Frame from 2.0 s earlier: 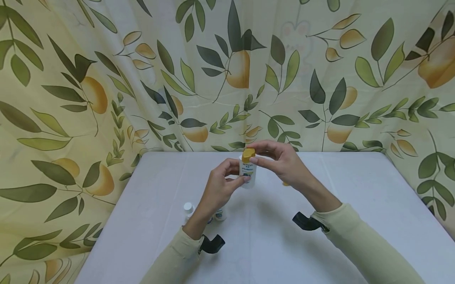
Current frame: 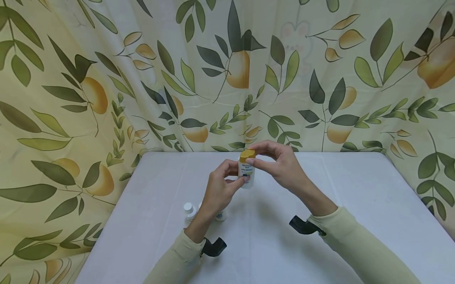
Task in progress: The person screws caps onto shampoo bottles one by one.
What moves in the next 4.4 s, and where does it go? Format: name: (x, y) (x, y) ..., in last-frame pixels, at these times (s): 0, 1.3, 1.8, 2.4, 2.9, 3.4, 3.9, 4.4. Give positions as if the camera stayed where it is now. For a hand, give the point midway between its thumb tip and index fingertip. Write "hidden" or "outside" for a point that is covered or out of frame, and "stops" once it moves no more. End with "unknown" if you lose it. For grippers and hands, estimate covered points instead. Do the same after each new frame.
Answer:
white shampoo bottle: (247, 174) (247, 174) (248, 174) (249, 175) (248, 175) (248, 181) (246, 185) (242, 188)
gold bottle cap: (247, 155) (249, 155) (249, 156) (250, 156) (249, 158) (248, 166) (245, 172) (241, 176)
left hand: (254, 173) (255, 171) (255, 173) (257, 174) (256, 174) (255, 177) (253, 179) (249, 182)
right hand: (257, 156) (256, 156) (256, 157) (258, 157) (256, 159) (253, 168) (251, 173) (248, 177)

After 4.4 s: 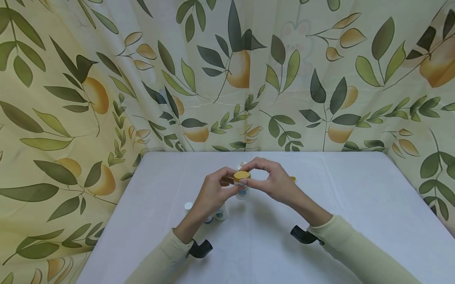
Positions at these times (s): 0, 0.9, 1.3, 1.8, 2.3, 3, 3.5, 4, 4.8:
white shampoo bottle: (242, 188) (240, 196) (239, 201) (238, 205) (238, 209) stops
gold bottle cap: (242, 176) (240, 185) (239, 190) (238, 194) (238, 197) stops
left hand: (250, 182) (247, 190) (247, 195) (246, 198) (247, 202) (246, 203) (245, 190) (243, 174) (245, 168)
right hand: (248, 177) (245, 186) (245, 191) (245, 195) (244, 199) (246, 201) (257, 191) (273, 178) (288, 176)

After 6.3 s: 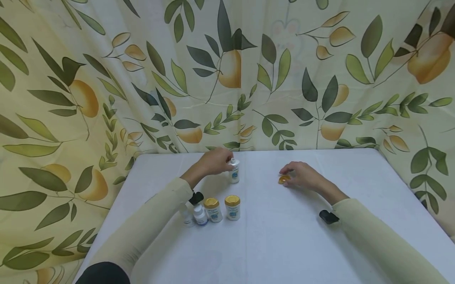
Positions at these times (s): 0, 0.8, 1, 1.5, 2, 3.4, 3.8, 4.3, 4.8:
white shampoo bottle: (234, 171) (227, 159) (226, 158) (221, 156) (219, 162) (225, 169) (229, 172) (232, 174) (233, 172)
gold bottle cap: (284, 180) (282, 180) (282, 179) (281, 175) (280, 172) (275, 167) (273, 166) (272, 164) (268, 162)
left hand: (240, 166) (233, 155) (231, 153) (226, 150) (227, 153) (234, 164) (237, 168) (241, 171) (242, 170)
right hand: (290, 179) (289, 180) (289, 180) (288, 175) (286, 173) (280, 168) (278, 166) (277, 164) (274, 162)

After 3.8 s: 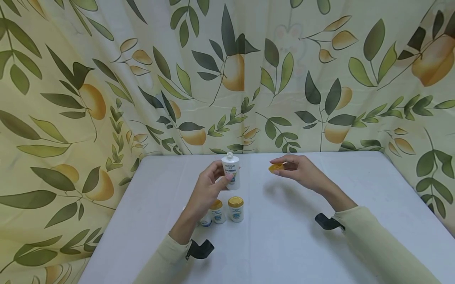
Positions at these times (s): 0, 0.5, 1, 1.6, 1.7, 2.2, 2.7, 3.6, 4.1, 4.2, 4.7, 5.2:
white shampoo bottle: (232, 173) (235, 175) (236, 173) (239, 174) (240, 174) (244, 176) (248, 178) stops
gold bottle cap: (276, 168) (275, 166) (270, 164) (265, 157) (264, 157) (257, 155) (252, 156) (250, 158) stops
left hand: (240, 169) (244, 173) (245, 171) (248, 173) (248, 173) (252, 174) stops
right hand: (281, 168) (280, 166) (277, 164) (271, 160) (269, 159) (267, 156) (260, 157) (259, 159) (261, 160) (260, 160) (255, 160) (256, 161)

